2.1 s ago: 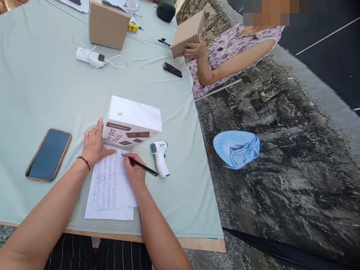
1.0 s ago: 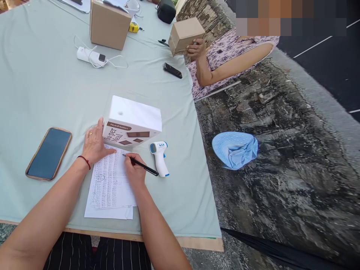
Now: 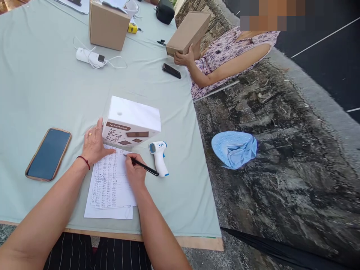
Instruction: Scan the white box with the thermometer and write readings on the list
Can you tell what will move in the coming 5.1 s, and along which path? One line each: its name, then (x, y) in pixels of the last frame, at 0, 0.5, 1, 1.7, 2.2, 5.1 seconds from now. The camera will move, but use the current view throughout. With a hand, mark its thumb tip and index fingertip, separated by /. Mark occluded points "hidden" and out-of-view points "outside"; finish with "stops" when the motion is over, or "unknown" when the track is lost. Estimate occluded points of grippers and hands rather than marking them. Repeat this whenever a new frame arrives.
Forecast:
white Super Meal box: (131, 123) (126, 126) (124, 126) (125, 129) (123, 123) hidden
black pen: (143, 165) (147, 171) (136, 161) stops
left hand: (114, 151)/(102, 118) (112, 147)/(99, 117) (110, 141)/(104, 128) (112, 142)/(102, 118) (110, 136)/(99, 120) unknown
right hand: (128, 158)/(126, 157) (144, 158)/(141, 149) (139, 153)/(142, 140) (131, 157)/(135, 144) (153, 158)/(165, 154) (139, 158)/(146, 153)

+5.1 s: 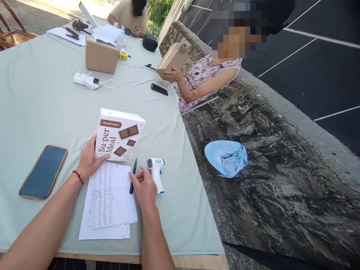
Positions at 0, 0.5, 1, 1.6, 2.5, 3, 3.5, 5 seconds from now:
black pen: (133, 176) (145, 172) (148, 187) (139, 179) (138, 179) (139, 179) (139, 179) (132, 178)
right hand: (135, 172)/(141, 166) (144, 173)/(146, 164) (135, 175)/(133, 172) (123, 173)/(123, 174) (123, 173)/(123, 174) (124, 174)/(124, 175) (124, 174)/(124, 175) (128, 171)/(131, 157)

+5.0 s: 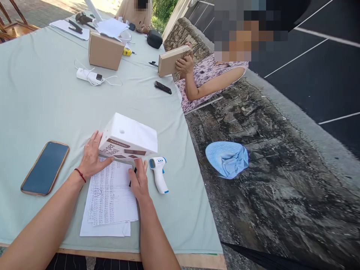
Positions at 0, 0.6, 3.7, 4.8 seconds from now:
white Super Meal box: (128, 139) hidden (118, 131) (122, 132)
black pen: (133, 176) (135, 171) (135, 171) (149, 186)
white and blue infrared thermometer: (159, 173) (159, 169) (153, 163) (157, 171)
right hand: (129, 169)/(133, 155) (154, 169)/(163, 164) (147, 168)/(156, 163) (145, 173)/(139, 169)

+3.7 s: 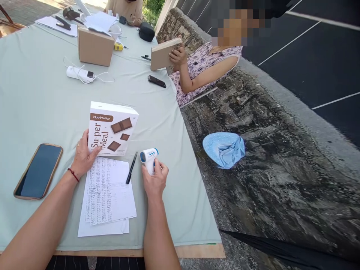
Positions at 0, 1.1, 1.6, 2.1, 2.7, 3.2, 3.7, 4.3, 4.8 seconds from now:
black pen: (132, 168) (145, 184) (138, 184) (136, 180) (132, 180) (132, 180) (132, 181) (132, 181) (131, 188)
white and blue infrared thermometer: (150, 160) (153, 168) stops
right hand: (144, 165)/(153, 159) (141, 170)/(135, 167) (122, 173)/(121, 171) (120, 170)/(120, 172) (119, 170)/(118, 172) (120, 170)/(119, 171) (121, 171)/(120, 172) (122, 170)/(121, 172) (126, 169)/(124, 169)

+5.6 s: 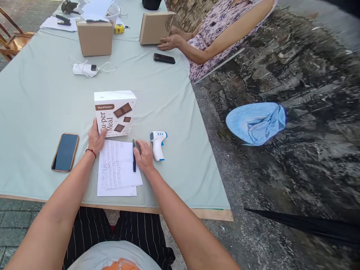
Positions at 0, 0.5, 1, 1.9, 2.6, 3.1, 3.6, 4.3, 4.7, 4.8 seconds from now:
white Super Meal box: (114, 113) (115, 117) (118, 119) (118, 120) (112, 129) (114, 134) (117, 133) (114, 130) (107, 124) (108, 124)
white and blue infrared thermometer: (157, 144) (157, 144) (157, 144) (157, 144) (157, 144) (157, 144) (155, 144) (124, 152) (117, 150) (118, 151)
left hand: (106, 129)/(98, 117) (106, 131)/(98, 121) (105, 136)/(103, 131) (111, 139)/(99, 123) (102, 136)/(101, 133) (105, 147)/(98, 137) (107, 146)/(99, 137) (103, 143)/(98, 135) (100, 139)/(97, 132) (100, 139)/(98, 132)
right hand: (135, 149)/(134, 141) (130, 154)/(131, 142) (130, 154)/(129, 144) (132, 162)/(132, 150) (130, 162)/(129, 152) (131, 162)/(130, 152) (147, 151)/(158, 144) (125, 159)/(123, 158) (113, 156)/(113, 157) (114, 156)/(114, 158)

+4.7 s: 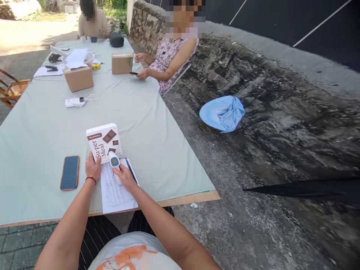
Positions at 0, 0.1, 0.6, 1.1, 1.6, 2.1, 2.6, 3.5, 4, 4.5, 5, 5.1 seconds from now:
white Super Meal box: (103, 143) (104, 142) (107, 144) (107, 144) (105, 143) (107, 143) (111, 144) (117, 143) stops
black pen: (132, 173) (132, 173) (132, 173) (132, 173) (132, 173) (132, 173) (131, 174) (129, 169) stops
white and blue infrared thermometer: (114, 162) (115, 162) (118, 165) (121, 165) (143, 168) (152, 160) (154, 165) stops
left hand: (100, 156)/(96, 151) (100, 156)/(97, 151) (104, 158)/(97, 151) (104, 158)/(97, 151) (104, 157)/(97, 150) (108, 159)/(96, 149) (109, 160)/(96, 151) (116, 167)/(100, 150) stops
right hand: (113, 168)/(113, 169) (114, 168)/(114, 170) (117, 169)/(117, 172) (119, 171)/(119, 170) (139, 175)/(137, 172) (149, 164)/(155, 159) (132, 167)/(130, 161) (128, 168)/(129, 169) stops

